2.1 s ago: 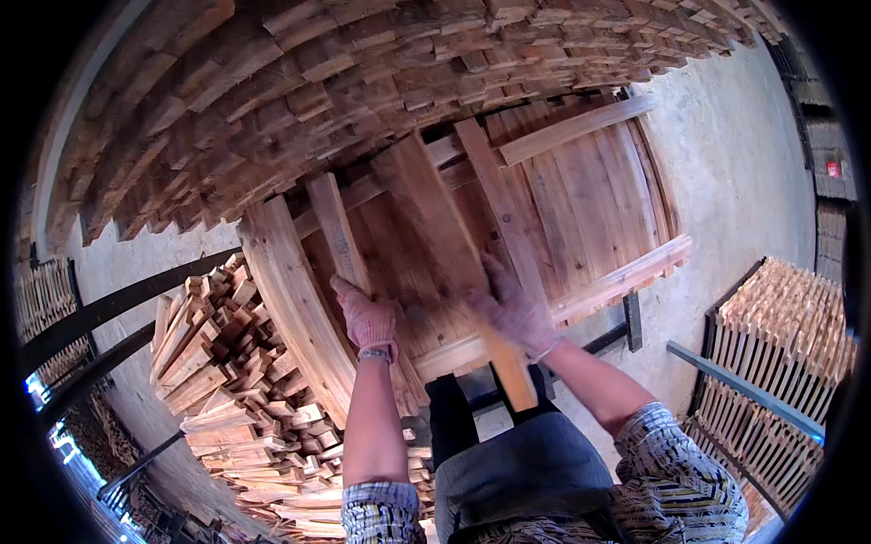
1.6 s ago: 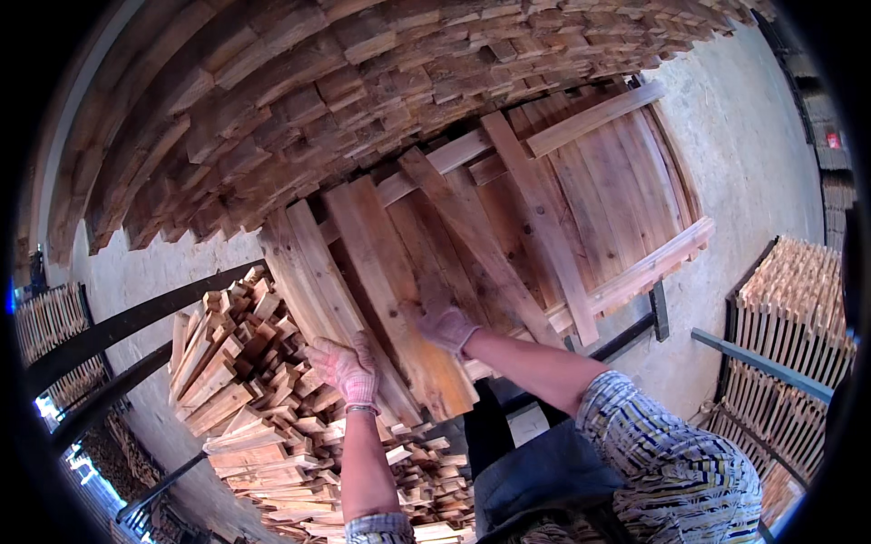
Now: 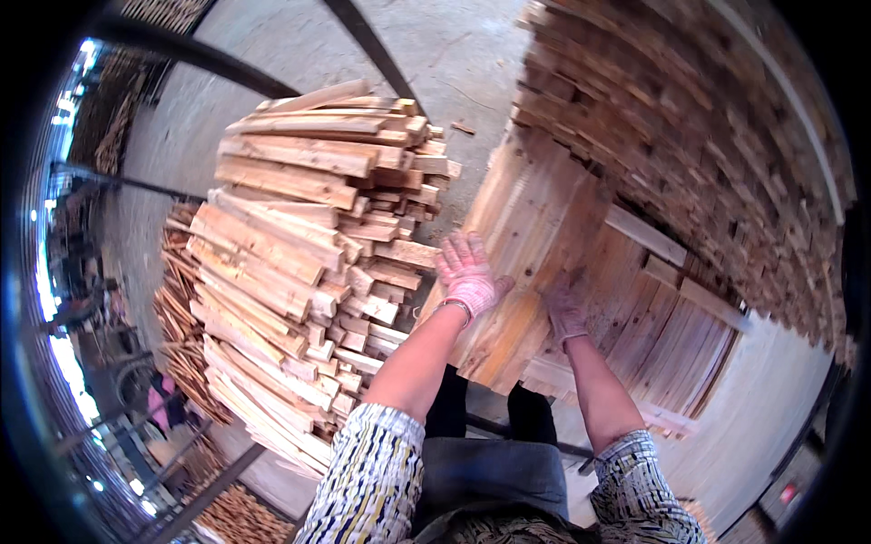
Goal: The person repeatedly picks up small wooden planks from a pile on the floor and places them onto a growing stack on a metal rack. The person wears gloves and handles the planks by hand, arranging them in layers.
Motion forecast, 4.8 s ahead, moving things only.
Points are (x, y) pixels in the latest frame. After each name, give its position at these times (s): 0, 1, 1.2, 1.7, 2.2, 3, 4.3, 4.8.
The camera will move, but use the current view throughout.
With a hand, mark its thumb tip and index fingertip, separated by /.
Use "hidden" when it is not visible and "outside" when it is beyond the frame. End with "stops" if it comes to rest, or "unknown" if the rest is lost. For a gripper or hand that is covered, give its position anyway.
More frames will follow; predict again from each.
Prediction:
bundle of pale wooden planks: (265, 258) (265, 258) (257, 267) (238, 270) (284, 319) (346, 359) (574, 322) (635, 345)
left hand: (504, 280)/(464, 235) (429, 326)/(425, 312) (319, 334)/(330, 326) (268, 318)/(299, 306) (346, 399)/(368, 379) (380, 410)/(363, 380) (556, 371)/(545, 332) (642, 337)/(628, 328)
right hand: (555, 278)/(574, 269) (335, 249)/(368, 238) (316, 254)/(350, 251) (280, 286)/(319, 250) (379, 358)/(410, 335) (372, 386)/(372, 361) (585, 413)/(605, 350) (647, 373)/(642, 357)

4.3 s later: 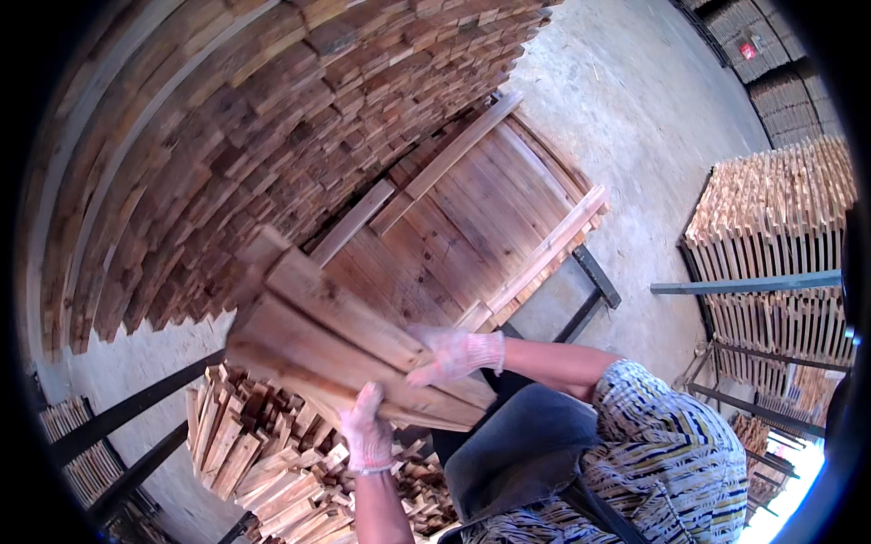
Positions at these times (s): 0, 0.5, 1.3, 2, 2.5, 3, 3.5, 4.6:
bundle of pale wooden planks: (357, 347) (451, 256) (429, 270) (431, 270) (396, 304) (386, 310) (378, 319) (405, 300)
left hand: (373, 389)/(355, 372) (435, 256)/(432, 256) (374, 283)/(370, 285) (397, 283)/(361, 290) (373, 299)/(343, 309) (342, 339)/(308, 345) (372, 346)/(314, 346) (378, 343)/(321, 341)
right hand: (411, 390)/(392, 329) (482, 256)/(477, 243) (482, 244)/(495, 211) (486, 238)/(498, 206) (397, 297)/(400, 281) (391, 307)/(398, 286) (438, 248)/(459, 207) (407, 298)/(412, 275)

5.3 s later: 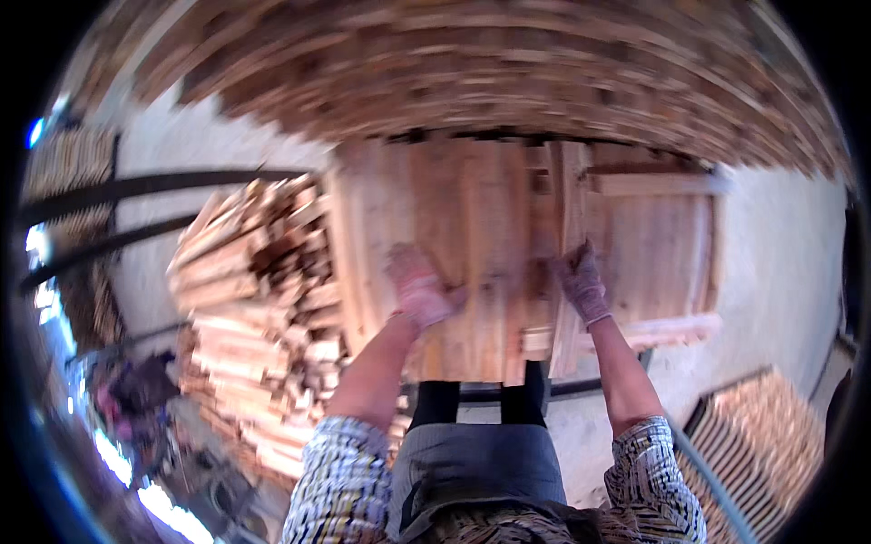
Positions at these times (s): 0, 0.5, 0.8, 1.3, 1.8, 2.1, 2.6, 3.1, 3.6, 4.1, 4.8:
bundle of mixed-width wooden planks: hidden (213, 280) (213, 280) (207, 272) (212, 296) (218, 297) (221, 291) (255, 342) (303, 371) (322, 385) (322, 390)
left hand: (462, 292)/(411, 244) (465, 297)/(428, 256) (285, 324)/(262, 315) (267, 342)/(248, 337) (235, 296)/(240, 324) (231, 298)/(245, 318) (252, 294)/(246, 321) (274, 396)/(283, 370) (299, 379)/(324, 360) (308, 410)/(333, 375) (359, 413)/(334, 339)
right hand: (557, 260)/(582, 242) (543, 244)/(567, 234) (361, 276)/(379, 257) (253, 218)/(274, 190) (243, 312)/(265, 285) (239, 292)/(243, 257) (237, 283)/(255, 260) (255, 329)/(274, 331) (312, 396)/(320, 356) (366, 466)/(355, 397) (420, 399)/(416, 358)

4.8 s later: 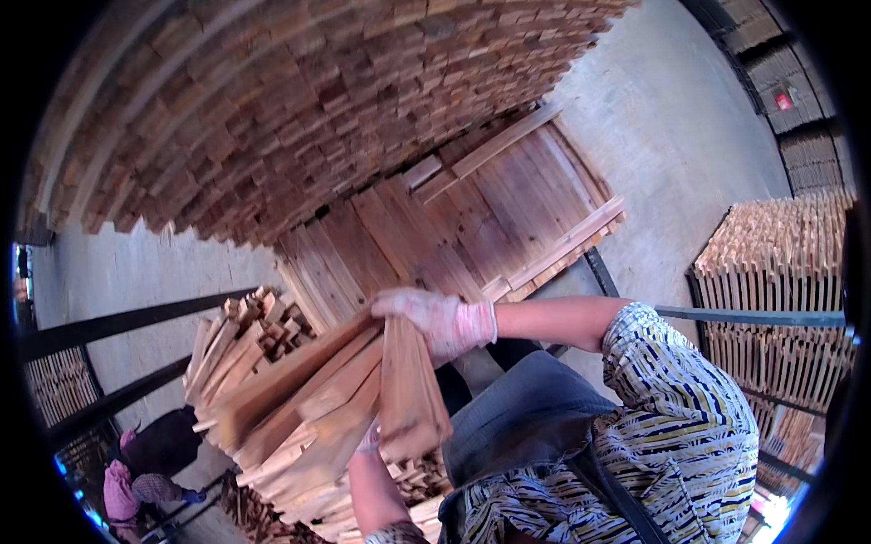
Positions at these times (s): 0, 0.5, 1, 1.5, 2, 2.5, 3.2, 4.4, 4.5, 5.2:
bundle of mixed-width wooden planks: (340, 394) (352, 307) (444, 260) (427, 281) (480, 216) (473, 223) (485, 208) (465, 232) (465, 232) hidden
left hand: (368, 383)/(331, 354) (407, 361)/(376, 328) (441, 300)/(384, 311) (431, 302)/(391, 303) (411, 278)/(369, 268) (416, 298)/(369, 277) unknown
right hand: (405, 354)/(379, 313) (412, 340)/(402, 288) (470, 230)/(479, 220) (444, 254)/(457, 232) (482, 241)/(483, 215) (464, 247)/(473, 214) (487, 231)/(499, 203) (460, 230)/(459, 214) (447, 250)/(447, 236) (196, 325)/(197, 308)

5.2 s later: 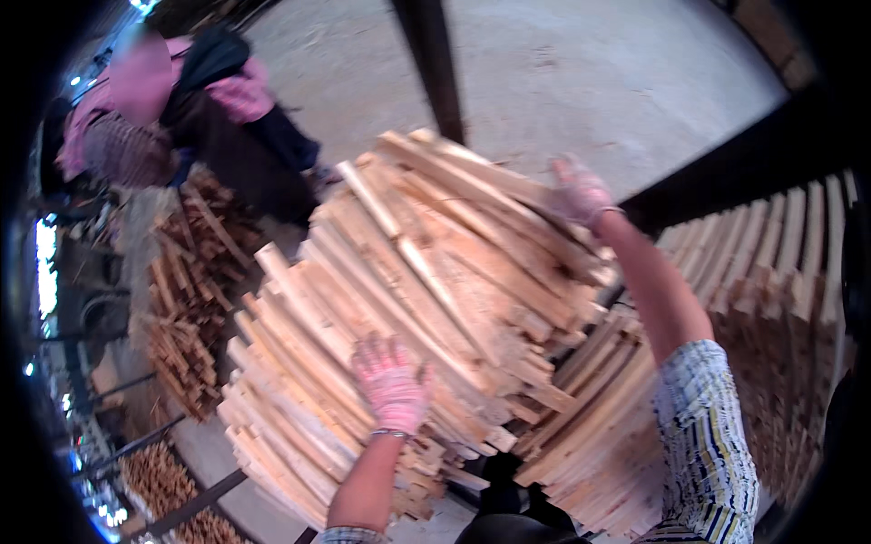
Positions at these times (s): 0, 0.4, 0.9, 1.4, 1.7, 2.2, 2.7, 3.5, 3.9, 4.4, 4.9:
bundle of narrow wooden planks: (504, 190) (496, 199) (493, 197) (496, 206) (490, 210) (469, 273) (489, 332) (569, 459) (679, 500) (658, 502) (691, 509)
left hand: (431, 362)/(397, 333) (429, 371)/(396, 342) (438, 367)/(403, 337) (439, 363)/(403, 335) (437, 364)/(403, 336) (430, 353)/(407, 325) (501, 380)/(479, 363) (565, 467)/(554, 448) (639, 539)/(641, 510) (626, 505)/(640, 483) (667, 506)/(665, 494)
right hand: (559, 169)/(571, 162) (530, 220)/(541, 218) (551, 217)/(558, 214) (564, 207)/(562, 224) (550, 229)/(546, 232) (481, 327)/(504, 292) (512, 393)/(523, 348) (571, 521)/(598, 449) outside/(669, 492) (651, 524)/(693, 477) (696, 533)/(689, 497)

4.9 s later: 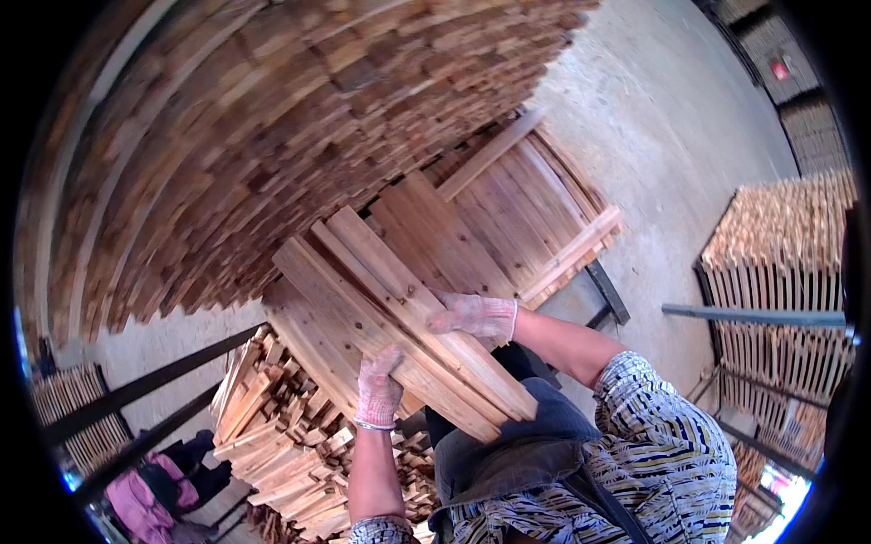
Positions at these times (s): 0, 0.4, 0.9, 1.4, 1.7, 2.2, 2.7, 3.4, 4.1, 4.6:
bundle of narrow wooden planks: (401, 324) (428, 282) (451, 278) (449, 279) (446, 283) (448, 278) (443, 280) (461, 265) (501, 222) (511, 231)
left hand: (392, 352)/(390, 341) (397, 309)/(384, 313) (407, 306)/(383, 312) (410, 308)/(376, 311) (406, 310)/(370, 316) (410, 310)/(377, 314) (409, 309)/(372, 312) (406, 307)/(377, 308) (433, 308)/(394, 288) (445, 326)/(412, 293)
right hand: (432, 325)/(415, 299) (453, 287)/(468, 253) (483, 247)/(486, 231) (475, 242)/(481, 227) (475, 245)/(479, 230) (468, 266)/(477, 239) (476, 236)/(484, 225) (494, 228)/(492, 213) (506, 235)/(521, 221) (527, 229)/(536, 216)

